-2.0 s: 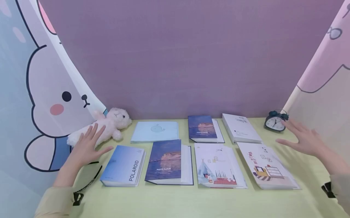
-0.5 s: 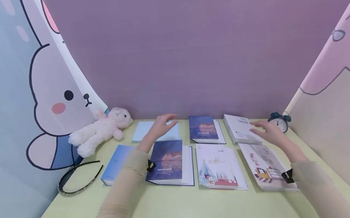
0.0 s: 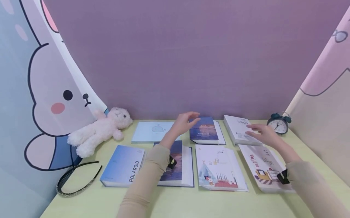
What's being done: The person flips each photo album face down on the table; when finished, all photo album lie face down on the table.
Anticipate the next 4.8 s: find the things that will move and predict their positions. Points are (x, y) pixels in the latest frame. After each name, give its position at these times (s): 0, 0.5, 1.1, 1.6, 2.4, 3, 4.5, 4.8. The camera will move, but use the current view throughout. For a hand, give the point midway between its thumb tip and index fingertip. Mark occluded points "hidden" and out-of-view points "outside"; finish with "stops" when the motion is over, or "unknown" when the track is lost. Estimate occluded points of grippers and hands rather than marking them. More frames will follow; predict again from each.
white photo album with small black print: (241, 130) (241, 130) (241, 130) (241, 130) (241, 130) (240, 129) (240, 122) (240, 122)
left hand: (199, 117) (220, 121) (231, 131) (234, 137) (232, 142) (232, 142) (235, 123) (234, 124)
right hand: (246, 130) (244, 133) (242, 136) (240, 138) (239, 138) (240, 138) (245, 122) (246, 121)

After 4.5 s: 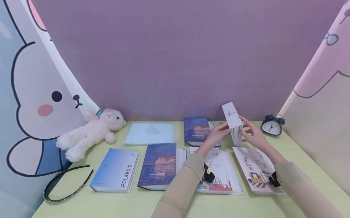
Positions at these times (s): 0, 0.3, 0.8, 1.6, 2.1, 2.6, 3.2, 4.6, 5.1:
white photo album with small black print: (234, 124) (234, 124) (236, 124) (238, 126) (239, 128) (239, 130) stops
left hand: (229, 125) (228, 126) (232, 128) (232, 136) (228, 140) (230, 145) (228, 148) (227, 146) (222, 139)
right hand: (240, 124) (240, 122) (244, 121) (250, 125) (252, 130) (255, 135) (255, 140) (254, 139) (248, 132)

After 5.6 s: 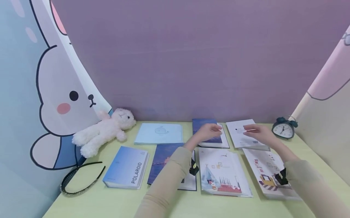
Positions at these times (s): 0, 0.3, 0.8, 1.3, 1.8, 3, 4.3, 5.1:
small dark blue sunset photo album: (209, 133) (209, 133) (209, 133) (209, 133) (209, 133) (210, 131) (207, 127) (206, 125)
left hand: (221, 131) (212, 126) (197, 124) (192, 132) (194, 137) (196, 138) (198, 129) (202, 126)
right hand: (243, 130) (232, 129) (216, 128) (208, 132) (207, 139) (210, 139) (208, 134) (208, 132)

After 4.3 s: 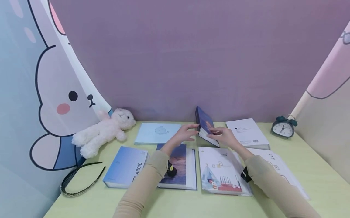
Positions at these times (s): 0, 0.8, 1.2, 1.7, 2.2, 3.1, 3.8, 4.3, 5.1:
left hand: (198, 128) (202, 125) (203, 123) (205, 124) (205, 123) (206, 124) (206, 136) (198, 140) (193, 143)
right hand: (208, 133) (208, 132) (207, 129) (211, 122) (213, 123) (216, 121) (217, 129) (219, 132) (219, 138)

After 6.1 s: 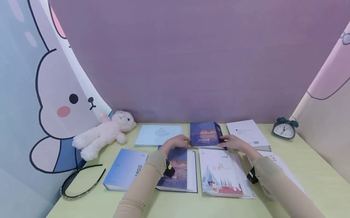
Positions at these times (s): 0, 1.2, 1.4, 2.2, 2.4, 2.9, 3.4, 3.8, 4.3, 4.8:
left hand: (191, 144) (191, 137) (187, 135) (163, 129) (156, 131) (143, 132) (137, 135) (138, 137) stops
right hand: (218, 141) (208, 133) (204, 131) (185, 131) (180, 131) (169, 130) (162, 133) (162, 136) (163, 140) (164, 140)

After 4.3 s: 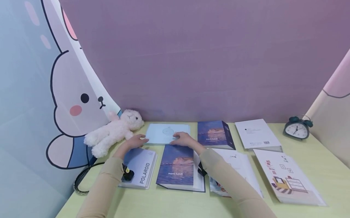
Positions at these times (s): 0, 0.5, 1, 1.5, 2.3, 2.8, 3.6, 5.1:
light blue whale photo album: (168, 134) (167, 134) (168, 133) (168, 131) (170, 129) (170, 127) (169, 123) (181, 118)
left hand: (145, 138) (145, 138) (144, 132) (145, 127) (155, 122) (155, 123) (154, 118) (175, 123)
right hand: (170, 139) (172, 139) (172, 139) (172, 138) (173, 137) (171, 135) (161, 119) (183, 105)

